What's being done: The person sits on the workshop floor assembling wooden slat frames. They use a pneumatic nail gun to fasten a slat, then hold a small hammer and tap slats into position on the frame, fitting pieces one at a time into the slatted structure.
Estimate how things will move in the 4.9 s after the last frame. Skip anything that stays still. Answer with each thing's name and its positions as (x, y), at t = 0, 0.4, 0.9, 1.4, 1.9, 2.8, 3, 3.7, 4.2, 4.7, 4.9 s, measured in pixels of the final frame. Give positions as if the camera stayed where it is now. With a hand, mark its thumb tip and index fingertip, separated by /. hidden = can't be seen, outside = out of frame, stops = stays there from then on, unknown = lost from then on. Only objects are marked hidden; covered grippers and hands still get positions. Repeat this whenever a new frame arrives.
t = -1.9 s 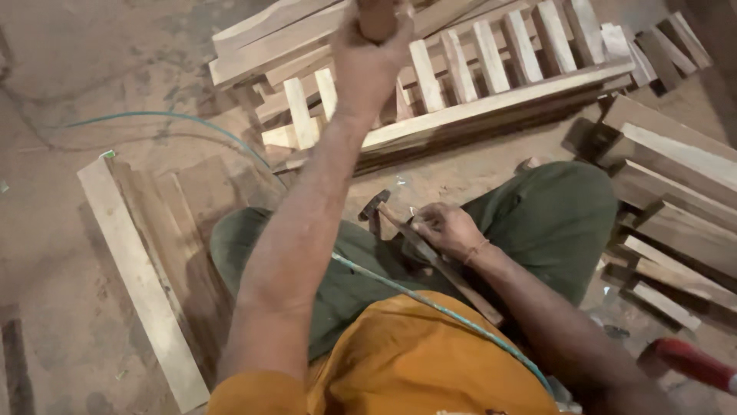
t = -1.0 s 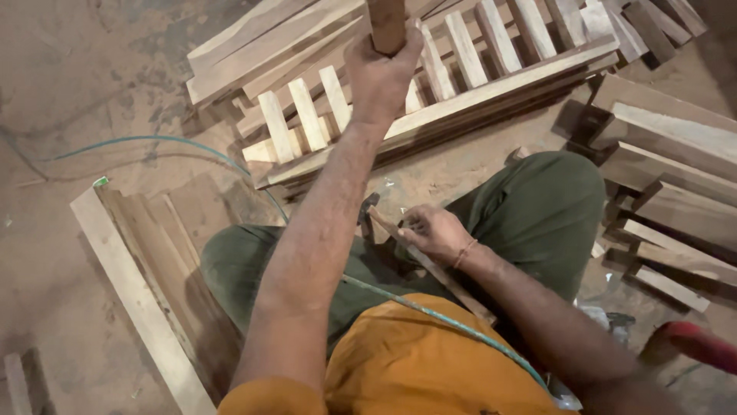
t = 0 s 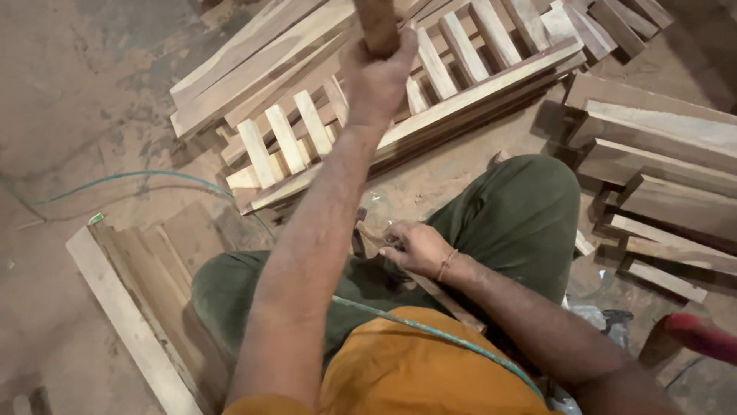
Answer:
small hammer with wooden handle: (409, 271) (418, 277) (421, 283) (423, 283) (428, 288) (422, 262) (454, 252) (460, 166) (599, 147) (448, 190) (464, 190)
long brown wooden stick: (378, 27) (387, 24) outside outside (425, 1) (347, 17) (352, 25) (351, 23) (356, 36) (353, 33) (343, 26)
slatted wooden frame: (403, 110) (403, 110) (403, 110) (403, 110) (403, 110) (377, 114) (346, 115) stops
left hand: (408, 31)/(403, 26) (418, 23)/(410, 20) outside outside (460, 0)/outside (386, 24)/(378, 15) (386, 30)/(378, 26) (381, 27)/(377, 11) (382, 32)/(380, 45) (377, 37)/(376, 41) (374, 22)/(368, 34)
right hand: (384, 253)/(388, 239) (384, 254)/(385, 237) (381, 256)/(384, 241) (379, 263)/(384, 248) (380, 265)/(383, 250) (410, 265)/(399, 240) (448, 254)/(437, 218) (457, 180)/(445, 190) (596, 110)/(574, 123) (444, 202)/(446, 214) (459, 206)/(459, 217)

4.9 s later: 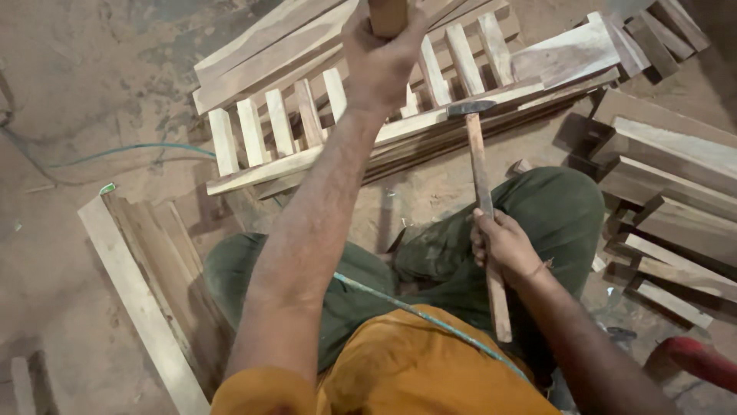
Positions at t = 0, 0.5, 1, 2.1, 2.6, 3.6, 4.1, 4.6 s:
small hammer with wooden handle: (484, 196) (478, 196) (477, 194) (477, 195) (509, 159) (490, 177) stops
long brown wooden stick: (387, 17) (401, 17) (412, 22) (373, 35) (402, 26) (367, 49) (400, 42) (407, 36)
slatted wooden frame: (382, 124) (382, 124) (382, 124) (382, 124) (382, 124) (346, 132) (330, 138) (357, 130)
left hand: (420, 16)/(411, 29) (434, 10)/(428, 24) (446, 21)/(445, 18) (414, 26)/(416, 16) (436, 22)/(436, 25) (404, 55)/(403, 44) (429, 55)/(429, 47) (432, 55)/(436, 41)
right hand: (477, 211)/(476, 223) (472, 212)/(470, 222) (471, 211)/(468, 220) (470, 211)/(464, 219) (493, 182)/(484, 192) (485, 192)/(483, 207) (480, 192)/(476, 203) (479, 189)/(473, 199)

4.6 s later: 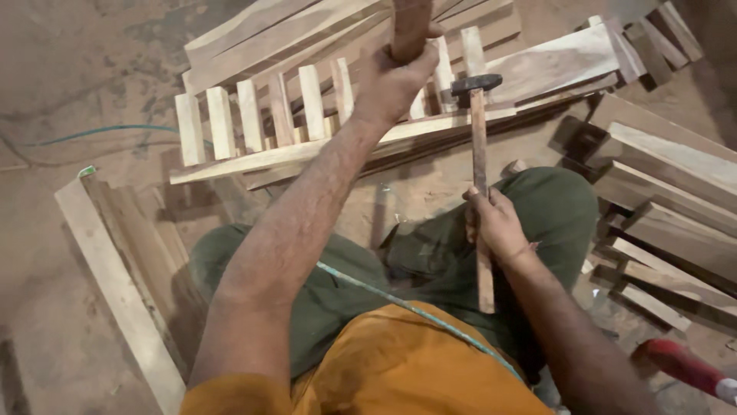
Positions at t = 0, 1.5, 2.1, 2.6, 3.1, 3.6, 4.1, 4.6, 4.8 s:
small hammer with wooden handle: (480, 175) (487, 165) (484, 167) (615, 157) (514, 175) (525, 179) (528, 179) (528, 179) (550, 179)
long brown wooden stick: (410, 29) (447, 18) (458, 4) (478, 11) (464, 10) outside (506, 2) outside outside
slatted wooden frame: (336, 129) (336, 129) (336, 129) (336, 129) (336, 129) (357, 122) (372, 119) stops
left hand: (435, 50)/(440, 35) (479, 30)/(482, 12) (493, 7)/outside (510, 14)/(508, 8) (490, 19)/(490, 2) (516, 6)/outside (541, 7)/outside outside/(533, 12) outside/(521, 10)
right hand: (473, 189)/(467, 199) (479, 174)/(468, 183) (477, 178)/(466, 186) (619, 157)/(594, 168) (513, 181)/(507, 197) (522, 186)/(510, 195) (521, 192)/(505, 196) (522, 196)/(506, 200) (544, 199)/(529, 202)

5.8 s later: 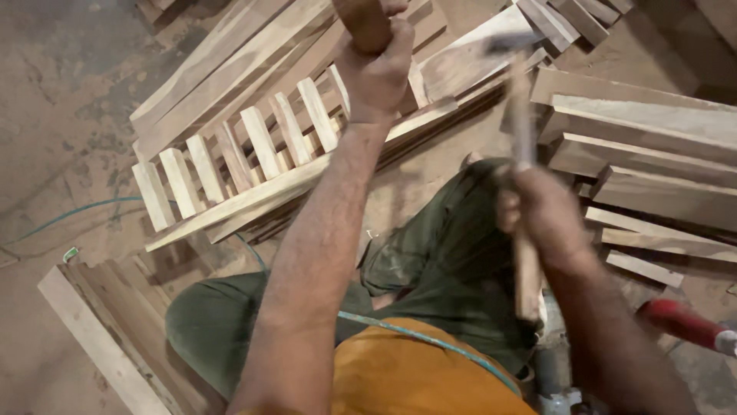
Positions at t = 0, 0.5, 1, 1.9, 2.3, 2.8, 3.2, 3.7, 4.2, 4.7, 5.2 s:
small hammer with wooden handle: (522, 156) (479, 174) (481, 170) (599, 169) (470, 183) (476, 178) (548, 145) (457, 226) (474, 178) stops
long brown wooden stick: (365, 25) (394, 25) (366, 29) (368, 40) (367, 65) (363, 49) (367, 53) (354, 58) outside outside outside
slatted wooden frame: (296, 154) (279, 164) (276, 165) (276, 165) (260, 173) (256, 174) (256, 174) (252, 178) (298, 138) stops
left hand: (401, 21)/(398, 9) (417, 26)/(412, 11) (401, 32)/(400, 19) (398, 34)/(395, 25) (385, 67)/(378, 51) (390, 61)/(390, 43) (387, 60)/(385, 48) (378, 64)/(373, 50) (504, 10)/outside outside outside
right hand: (524, 169)/(509, 183) (475, 185)/(473, 200) (476, 189)/(471, 199) (627, 115)/(602, 128) (464, 195)/(465, 209) (461, 195)/(454, 210) (508, 167)/(498, 176) (450, 231)/(453, 250) (466, 180)/(459, 191) stops

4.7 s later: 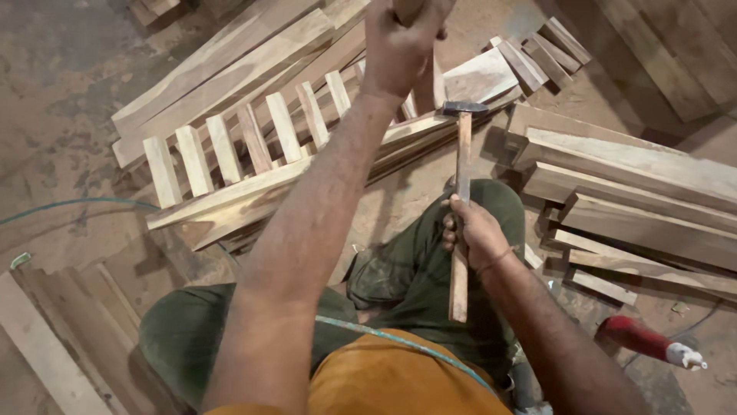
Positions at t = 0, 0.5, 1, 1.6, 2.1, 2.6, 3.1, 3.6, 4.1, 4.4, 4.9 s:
small hammer with wooden handle: (463, 193) (461, 194) (459, 194) (482, 172) (494, 168) (455, 185) (457, 202) (457, 203) (456, 203) (445, 201) (514, 164)
long brown wooden stick: (410, 14) (373, 25) (401, 27) (405, 36) (402, 39) (365, 32) (367, 27) (305, 55) (316, 64) (327, 68) (339, 68)
slatted wooden frame: (302, 150) (302, 150) (302, 150) (302, 150) (302, 150) (293, 148) (282, 160) stops
left hand: (445, 1)/(446, 12) (407, 17)/(410, 32) (435, 17)/(422, 40) (433, 31)/(421, 52) (433, 35)/(425, 45) (406, 40)/(401, 55) (409, 29)/(401, 46) (347, 60)/(345, 81) (360, 64)/(357, 86) (362, 68)/(359, 89) (365, 66)/(360, 76)
right hand: (455, 199)/(447, 206) (453, 201)/(445, 208) (452, 200)/(444, 208) (479, 187)/(471, 198) (494, 175)/(488, 187) (454, 194)/(451, 209) (452, 208)/(443, 220) (452, 209)/(443, 219) (450, 210)/(442, 220) (437, 213)/(436, 224) (489, 180)/(475, 185)

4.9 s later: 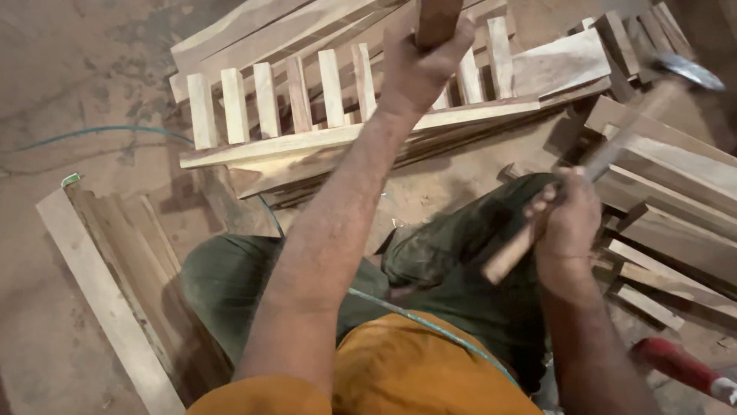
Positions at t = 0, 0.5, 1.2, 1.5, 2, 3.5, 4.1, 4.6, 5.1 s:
small hammer with wooden handle: (599, 161) (488, 197) (483, 193) (483, 194) (473, 179) (467, 197) (490, 187) (500, 178) (499, 176)
long brown wooden stick: (438, 23) (421, 37) (421, 18) (421, 25) (427, 26) (316, 33) (418, 22) outside (318, 26)
slatted wooden frame: (355, 118) (340, 124) (340, 124) (340, 124) (340, 124) (339, 125) (351, 124) stops
left hand: (467, 25)/(459, 35) (448, 45)/(441, 56) (451, 39)/(438, 58) (453, 44)/(440, 58) (457, 47)/(450, 58) (366, 32)/(358, 52) (438, 34)/(435, 33) outside/(417, 10) (363, 20)/(358, 44)
right hand: (566, 174)/(548, 177) (479, 207)/(472, 217) (472, 206)/(468, 215) (471, 207)/(468, 216) (465, 221)/(479, 181) (462, 234)/(474, 197) (484, 213)/(500, 174) (494, 210)/(512, 167) (492, 210)/(507, 172)

